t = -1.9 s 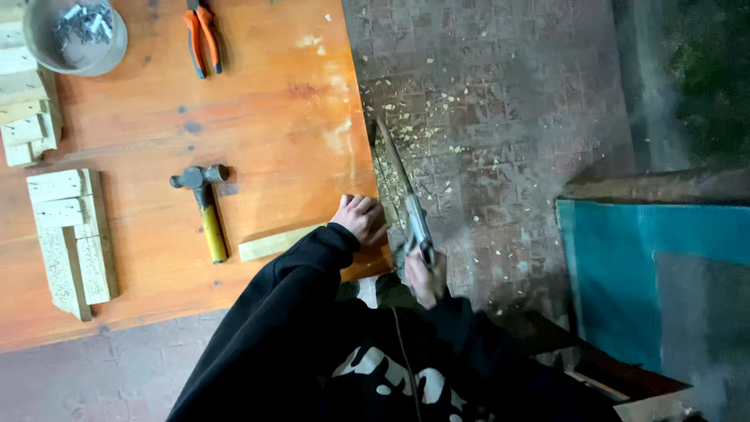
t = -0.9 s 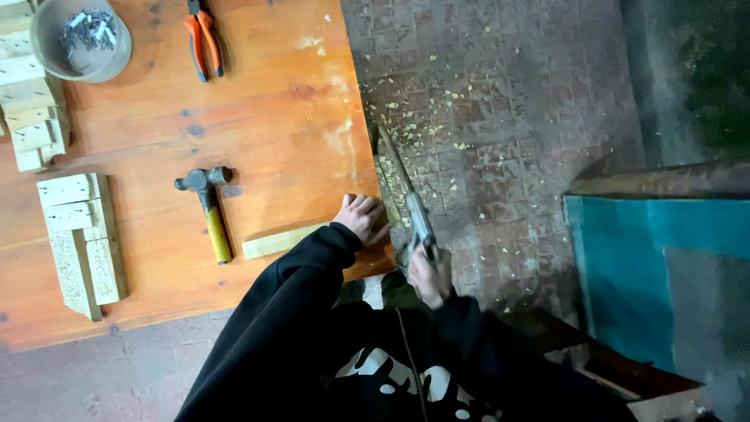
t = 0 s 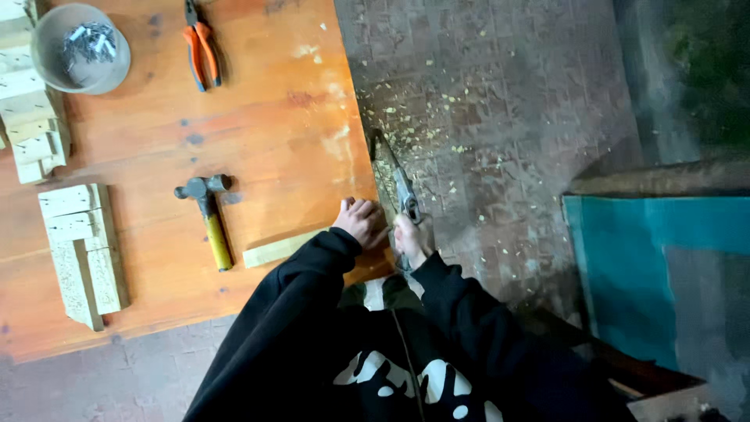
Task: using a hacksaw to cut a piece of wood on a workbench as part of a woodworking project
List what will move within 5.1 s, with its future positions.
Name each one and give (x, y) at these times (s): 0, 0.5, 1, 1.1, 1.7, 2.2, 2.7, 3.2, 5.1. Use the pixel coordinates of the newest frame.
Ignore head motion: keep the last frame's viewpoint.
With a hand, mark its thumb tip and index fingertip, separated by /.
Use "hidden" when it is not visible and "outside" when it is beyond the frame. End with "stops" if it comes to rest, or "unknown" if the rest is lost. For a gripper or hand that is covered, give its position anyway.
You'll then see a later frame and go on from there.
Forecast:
grey metal hacksaw: (401, 182) (416, 202) (391, 170) (394, 175) (410, 191) (409, 198) (402, 184) (419, 206) (405, 189)
right hand: (396, 218)/(403, 234) (410, 246)/(419, 271) (382, 191)/(389, 201) (386, 195)/(391, 206) (405, 222)/(411, 244) (409, 246)/(415, 263) (400, 221)/(404, 233) (418, 249)/(427, 274) (432, 235)/(422, 237)

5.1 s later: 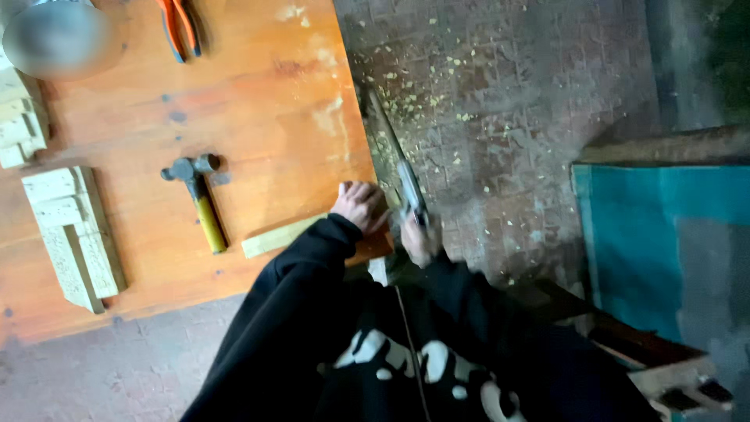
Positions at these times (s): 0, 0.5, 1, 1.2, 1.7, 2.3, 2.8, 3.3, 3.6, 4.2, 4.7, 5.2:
grey metal hacksaw: (403, 170) (417, 200) (403, 182) (422, 211) (400, 168) (417, 192) (415, 194) (433, 215) (429, 213) (427, 232) (425, 240) (418, 215)
left hand: (389, 212)/(379, 197) (389, 215)/(382, 198) (390, 221)/(381, 205) (390, 215)/(380, 201) (388, 215)/(380, 199) (392, 216)/(382, 202) (390, 219)/(382, 202) (387, 211)/(380, 196) (389, 212)/(381, 195) (396, 224)/(380, 207) (391, 230)/(383, 206) (389, 233)/(383, 213)
right hand: (432, 219)/(422, 220) (423, 260)/(421, 266) (401, 232)/(409, 240) (423, 270)/(430, 290) (398, 213)/(412, 233) (411, 244)/(417, 263) (411, 260)/(420, 272) (434, 283)/(444, 300) (432, 281)/(444, 299) (429, 298)/(447, 315) (426, 310)/(438, 328) (413, 275)/(427, 298)

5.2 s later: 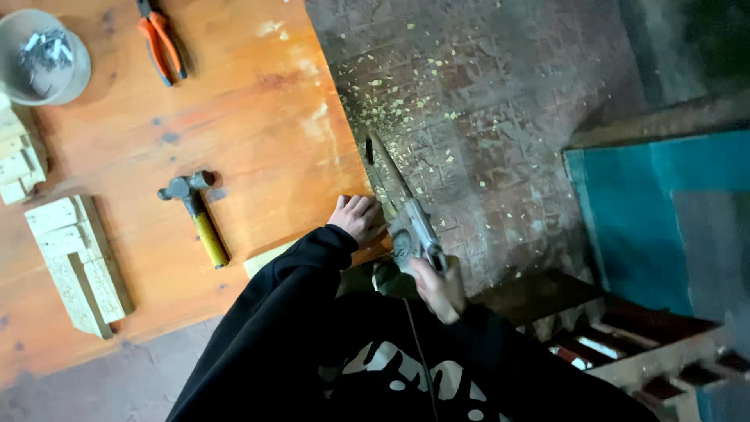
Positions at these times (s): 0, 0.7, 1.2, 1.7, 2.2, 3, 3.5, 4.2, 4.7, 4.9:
grey metal hacksaw: (410, 203) (400, 183) (399, 183) (406, 187) (420, 219) (404, 196) (398, 184) (398, 181) (390, 170) (389, 177)
right hand: (412, 262)/(427, 282) (403, 239)/(407, 248) (406, 243)/(415, 257) (425, 242)/(427, 249) (430, 285)/(441, 306) (407, 247)/(415, 265) (396, 221)/(404, 243) (402, 227)/(410, 249) (389, 211)/(397, 222) (395, 226)/(402, 236)

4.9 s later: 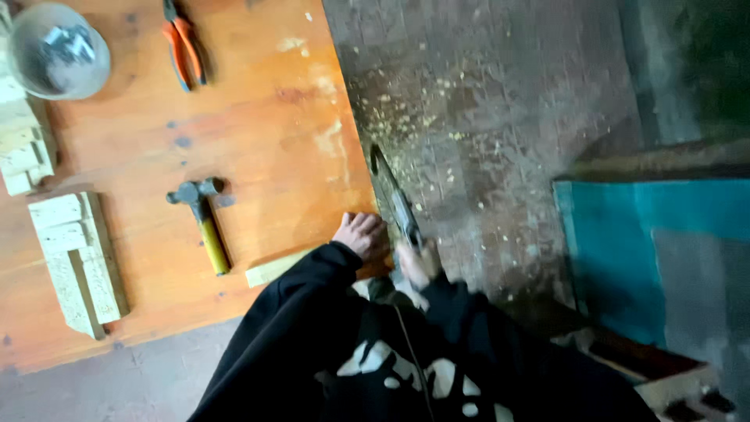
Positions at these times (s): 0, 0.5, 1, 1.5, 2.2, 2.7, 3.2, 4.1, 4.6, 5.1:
grey metal hacksaw: (397, 197) (418, 214) (407, 214) (400, 197) (404, 203) (416, 217) (419, 226) (418, 211) (411, 209) (403, 200)
right hand: (399, 246)/(405, 256) (421, 275)/(431, 290) (407, 272)/(416, 289) (401, 244)/(410, 257) (417, 244)/(417, 252) (444, 261)/(427, 264) (431, 283)/(432, 291) (413, 248)/(426, 268) (405, 247)/(419, 266) (400, 233)/(407, 252)

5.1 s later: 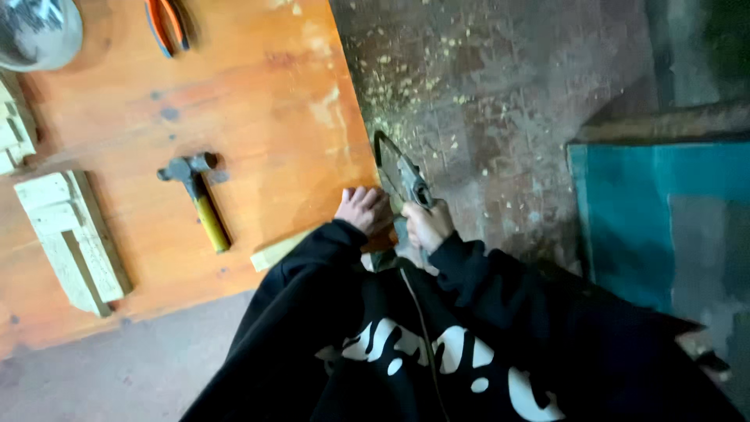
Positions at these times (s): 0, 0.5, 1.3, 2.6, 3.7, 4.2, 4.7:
grey metal hacksaw: (407, 171) (403, 165) (403, 174) (407, 167) (405, 175) (397, 164) (426, 190)
right hand: (404, 207)/(412, 226) (401, 205)/(410, 217) (415, 224)/(419, 233) (406, 207)/(423, 221) (404, 204)/(410, 224) (394, 183)/(397, 198) (432, 238)/(439, 256)

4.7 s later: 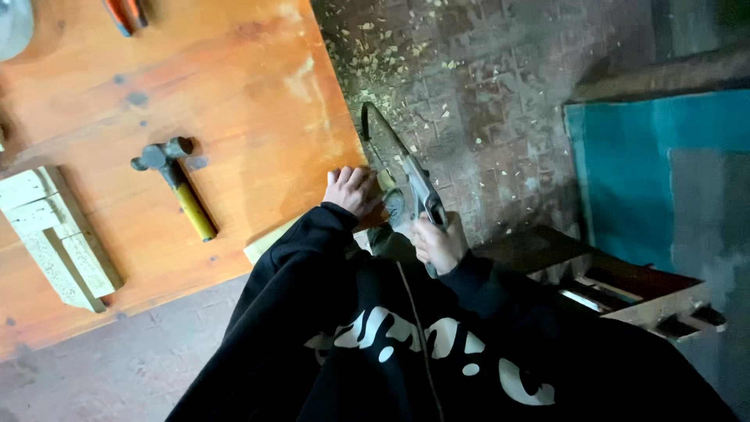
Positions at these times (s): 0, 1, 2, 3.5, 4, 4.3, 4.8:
grey metal hacksaw: (411, 168) (393, 154) (416, 178) (393, 152) (388, 152) (404, 176) (407, 176)
right hand: (420, 217)/(428, 235) (389, 180)/(406, 200) (443, 228)/(442, 241) (421, 185)/(421, 199) (415, 197)/(415, 203) (429, 227)/(428, 234) (418, 236)/(422, 229)

